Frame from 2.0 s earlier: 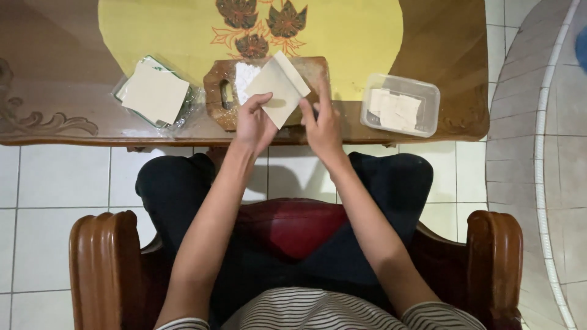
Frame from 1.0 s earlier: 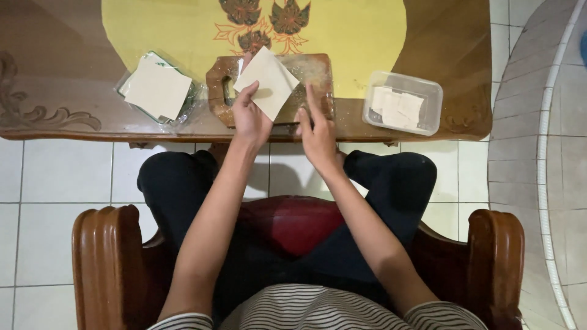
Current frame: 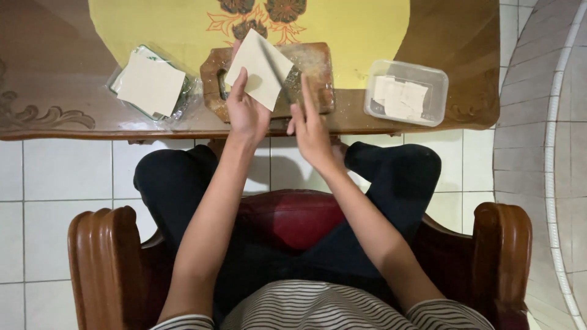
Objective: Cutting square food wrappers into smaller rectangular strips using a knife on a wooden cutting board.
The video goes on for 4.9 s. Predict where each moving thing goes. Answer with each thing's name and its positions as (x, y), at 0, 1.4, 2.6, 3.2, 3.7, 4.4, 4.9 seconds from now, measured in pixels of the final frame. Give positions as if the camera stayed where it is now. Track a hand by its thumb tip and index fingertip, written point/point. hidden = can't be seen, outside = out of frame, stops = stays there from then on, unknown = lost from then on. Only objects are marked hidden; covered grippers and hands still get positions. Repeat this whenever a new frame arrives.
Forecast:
square cream dough wrapper: (259, 70) (262, 68) (263, 69) (263, 71) (265, 72) (264, 71) (270, 74)
knife with dark handle: (286, 94) (274, 94) (273, 93) (272, 95) (272, 96) (283, 89) (279, 101)
left hand: (237, 61)/(253, 45) (245, 66)/(243, 41) (246, 66)/(246, 40) (245, 66)/(250, 40) (249, 66)/(257, 43) (246, 60)/(263, 47) (253, 61)/(270, 42)
right hand: (293, 102)/(305, 68) (288, 114)/(295, 86) (290, 115)/(295, 86) (288, 117)/(292, 89) (288, 117)/(293, 88) (297, 105)/(312, 77) (292, 113)/(308, 82)

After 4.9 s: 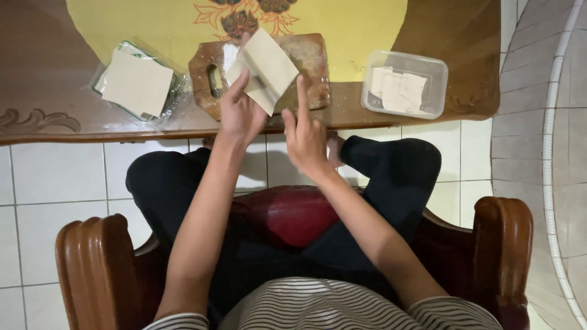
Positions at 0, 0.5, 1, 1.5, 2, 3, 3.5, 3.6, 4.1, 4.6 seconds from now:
square cream dough wrapper: (262, 71) (251, 69) (256, 73) (259, 74) (259, 76) (266, 79) (266, 79) (264, 81) (260, 78) (311, 68)
knife with dark handle: (272, 99) (295, 75) (295, 68) (292, 69) (280, 91) (298, 78) (278, 96) (304, 82) (306, 64) (336, 43)
left hand: (243, 58)/(261, 36) (236, 63)/(235, 34) (238, 68)/(249, 57) (254, 76)/(254, 48) (253, 73)/(261, 54) (262, 78)/(262, 50) (257, 72)/(269, 57) (256, 68)/(267, 56) (245, 63)/(249, 48) (268, 75)/(267, 60)
right hand: (287, 112)/(302, 78) (297, 86)/(315, 57) (307, 90)/(310, 73) (288, 89)/(315, 52) (287, 91)/(299, 58) (301, 89)/(314, 60) (293, 105)/(297, 85) (309, 89)/(311, 72) (308, 84)/(311, 71) (316, 69)/(343, 52)

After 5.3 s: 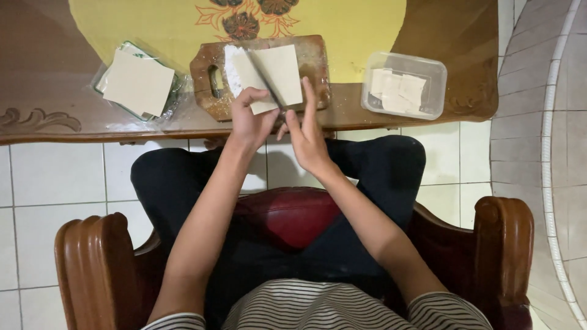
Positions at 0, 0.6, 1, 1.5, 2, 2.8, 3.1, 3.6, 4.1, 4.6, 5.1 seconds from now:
square cream dough wrapper: (271, 78) (264, 80) (262, 78) (257, 74) (257, 79) (258, 82) (256, 79) (254, 79) (254, 76) (261, 89) (265, 93)
knife with dark handle: (272, 93) (268, 93) (283, 92) (263, 91) (289, 81) (281, 91) (264, 95) (291, 86) (297, 75) (306, 73) (269, 91)
left hand: (264, 98)/(270, 82) (264, 101)/(267, 77) (263, 91)/(262, 70) (252, 66)/(262, 45) (260, 87)/(259, 63) (260, 86)/(261, 60) (254, 82)/(256, 55) (255, 79)/(252, 54) (245, 72)/(243, 45) (208, 67)/(249, 46) (250, 79)/(277, 56)
right hand: (293, 111)/(306, 78) (280, 113)/(296, 80) (282, 99)/(302, 64) (274, 114)/(290, 79) (292, 82)/(310, 50) (283, 107)/(296, 73) (279, 117)/(288, 84) (299, 103)/(302, 73) (308, 94)/(307, 69) (284, 109)/(311, 69) (282, 110)/(298, 76)

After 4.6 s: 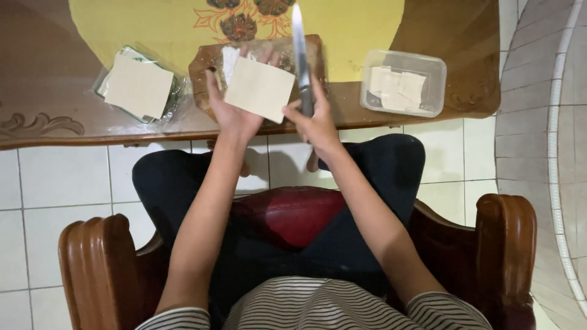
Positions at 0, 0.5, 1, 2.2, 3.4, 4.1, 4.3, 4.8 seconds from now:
knife with dark handle: (304, 72) (267, 91) (284, 84) (275, 93) (264, 92) (300, 68) (302, 76) (288, 83)
left hand: (206, 69)/(247, 47) (248, 79)/(274, 56) (253, 90)/(275, 56) (253, 91)/(272, 58) (246, 80)/(268, 54) (247, 82)/(270, 51) (224, 65)/(254, 47) (262, 86)/(273, 80)
right hand: (282, 108)/(309, 68) (280, 110)/(296, 75) (294, 97)/(307, 66) (280, 100)/(291, 68) (276, 106)/(286, 72) (294, 91)/(331, 51) (283, 117)/(316, 65) (283, 115)/(315, 76)

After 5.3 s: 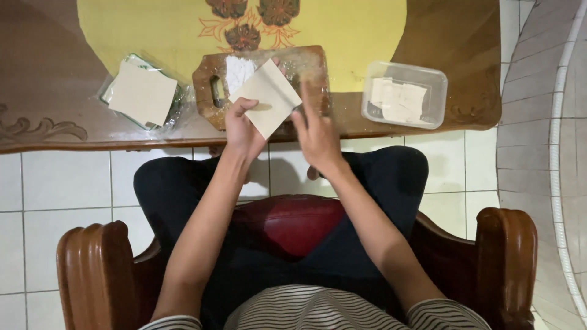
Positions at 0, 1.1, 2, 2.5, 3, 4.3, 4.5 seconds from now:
square cream dough wrapper: (267, 98) (266, 97) (264, 99) (264, 98) (252, 90) (211, 80) (209, 80)
knife with dark handle: (291, 100) (274, 104) (272, 108) (300, 81) (343, 67) (302, 121) (324, 113)
left hand: (259, 95)/(270, 77) (261, 98)/(274, 85) (256, 83)/(272, 68) (258, 97)/(259, 60) (230, 81)/(240, 58) (182, 77)/(206, 38) (181, 77)/(198, 43)
right hand: (295, 111)/(303, 81) (284, 116)/(289, 84) (283, 123)/(289, 87) (307, 97)/(322, 63) (337, 93)/(359, 65) (302, 146)/(306, 120) (319, 134)/(331, 112)

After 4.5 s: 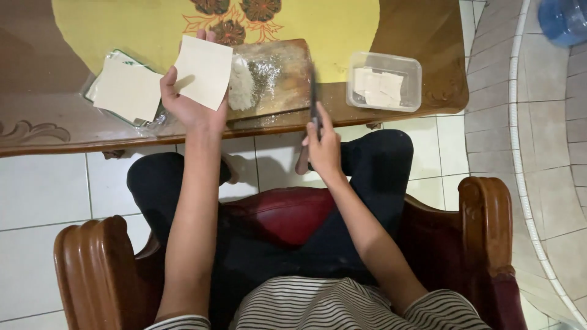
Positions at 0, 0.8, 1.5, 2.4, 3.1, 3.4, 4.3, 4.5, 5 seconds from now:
square cream dough wrapper: (204, 72) (199, 70) (235, 81) (202, 76) (205, 75) (196, 74) (197, 74) (196, 75) (160, 71)
knife with dark handle: (314, 103) (312, 99) (280, 105) (285, 96) (265, 112) (271, 119) (268, 100) (259, 103) (258, 98)
left hand: (177, 68)/(190, 36) (174, 68)/(172, 41) (224, 69)/(225, 64) (185, 71)/(189, 61) (190, 76)/(194, 66) (184, 71)/(188, 62) (186, 72)/(193, 63) (188, 72)/(194, 64) (153, 77)/(155, 75)
right hand: (310, 123)/(320, 102) (310, 122)/(315, 101) (281, 126)/(281, 105) (291, 119)/(285, 99) (271, 141)/(271, 129) (267, 148)/(267, 135) (266, 129)/(268, 118) (260, 133)/(260, 121) (259, 123)/(260, 114)

